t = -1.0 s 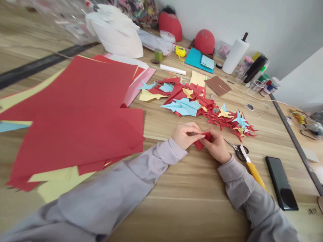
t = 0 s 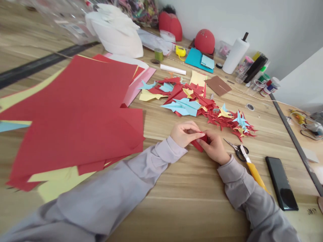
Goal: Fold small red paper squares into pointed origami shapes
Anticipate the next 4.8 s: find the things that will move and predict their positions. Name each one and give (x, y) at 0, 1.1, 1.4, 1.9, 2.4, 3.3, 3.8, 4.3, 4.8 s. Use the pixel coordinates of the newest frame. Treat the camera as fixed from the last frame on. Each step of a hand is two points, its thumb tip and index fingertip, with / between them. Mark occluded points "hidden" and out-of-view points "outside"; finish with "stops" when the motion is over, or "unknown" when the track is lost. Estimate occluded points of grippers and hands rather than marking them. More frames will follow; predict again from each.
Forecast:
small folded red paper: (200, 141) (200, 141) (202, 140) (200, 141) (205, 137) (201, 133) (201, 136) stops
left hand: (206, 135)/(201, 134) (203, 127)/(202, 131) (205, 135)/(205, 130) (203, 130)/(201, 132) (202, 135)/(205, 131) (201, 131)/(201, 127) (204, 133)/(203, 130) (204, 134)/(203, 129) (201, 134)/(204, 130)
right hand: (198, 140)/(196, 139) (198, 139)/(198, 139) (199, 137)/(199, 138) (197, 140)/(197, 140) (202, 134)/(202, 134) (207, 131)/(204, 133) (207, 131)/(204, 133) stops

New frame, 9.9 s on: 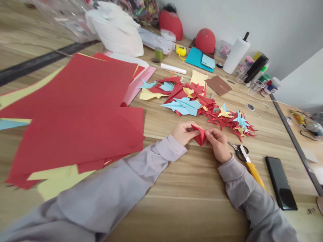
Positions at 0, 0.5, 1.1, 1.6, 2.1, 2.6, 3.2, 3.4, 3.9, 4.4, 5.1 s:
left hand: (203, 131)/(204, 131) (203, 132)/(202, 130) (203, 133)/(207, 132) (200, 132)/(207, 133) (201, 133)/(204, 123) (202, 129)/(199, 124) (203, 131)/(201, 127) (203, 133)/(201, 128) (203, 133)/(200, 128) (205, 134)/(202, 130) (202, 130)/(203, 130)
right hand: (206, 132)/(204, 136) (203, 135)/(203, 127) (206, 133)/(206, 132) (206, 135)/(205, 131) (209, 134)/(209, 131) (209, 132)/(205, 129) (206, 132)/(204, 133) stops

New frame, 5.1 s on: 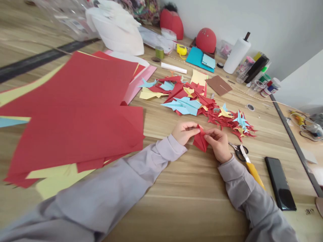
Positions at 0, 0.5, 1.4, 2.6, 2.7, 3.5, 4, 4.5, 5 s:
left hand: (202, 130)/(203, 129) (201, 129)/(203, 130) (205, 131)/(203, 131) (201, 129)/(202, 128) (201, 128)/(201, 128) (202, 124)/(201, 129) (201, 127)/(201, 134) (203, 128)/(201, 128) (201, 123)/(198, 129)

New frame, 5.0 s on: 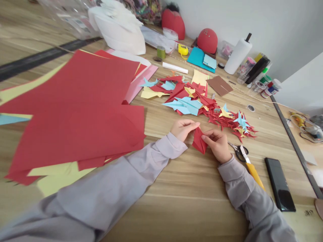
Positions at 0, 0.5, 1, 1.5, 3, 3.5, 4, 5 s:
small folded red paper: (199, 141) (199, 140) (199, 139) (199, 137) (202, 135) (202, 135) (202, 136) (204, 131)
left hand: (202, 123)/(199, 129) (203, 127)/(199, 128) (198, 118)/(200, 128) (203, 126)/(199, 125) (205, 132)/(203, 127) (204, 130)/(202, 126) (206, 135)/(204, 126) (207, 139)/(206, 125)
right hand: (202, 137)/(202, 136) (202, 136)/(203, 135) (203, 136)/(203, 135) (205, 134)/(203, 136) (206, 133)/(205, 135) (207, 132)/(207, 138) (205, 134)/(206, 139) (204, 134)/(208, 136)

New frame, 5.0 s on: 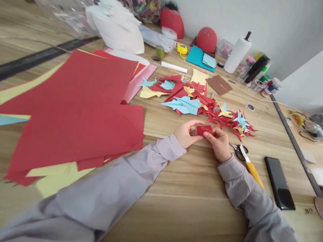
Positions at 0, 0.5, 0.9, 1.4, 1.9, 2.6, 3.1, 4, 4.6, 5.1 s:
small folded red paper: (204, 130) (205, 131) (207, 130) (207, 130) (207, 133) (208, 136) (208, 136) (208, 135) (206, 136) (210, 130)
right hand: (203, 133)/(207, 135) (209, 130)/(209, 139) (212, 128)/(210, 137) (210, 129)/(207, 138) (200, 139)/(203, 133) (205, 133)/(206, 139) (210, 129)/(208, 137) (210, 129)/(208, 136) (205, 133)/(203, 134) (203, 136)/(203, 131)

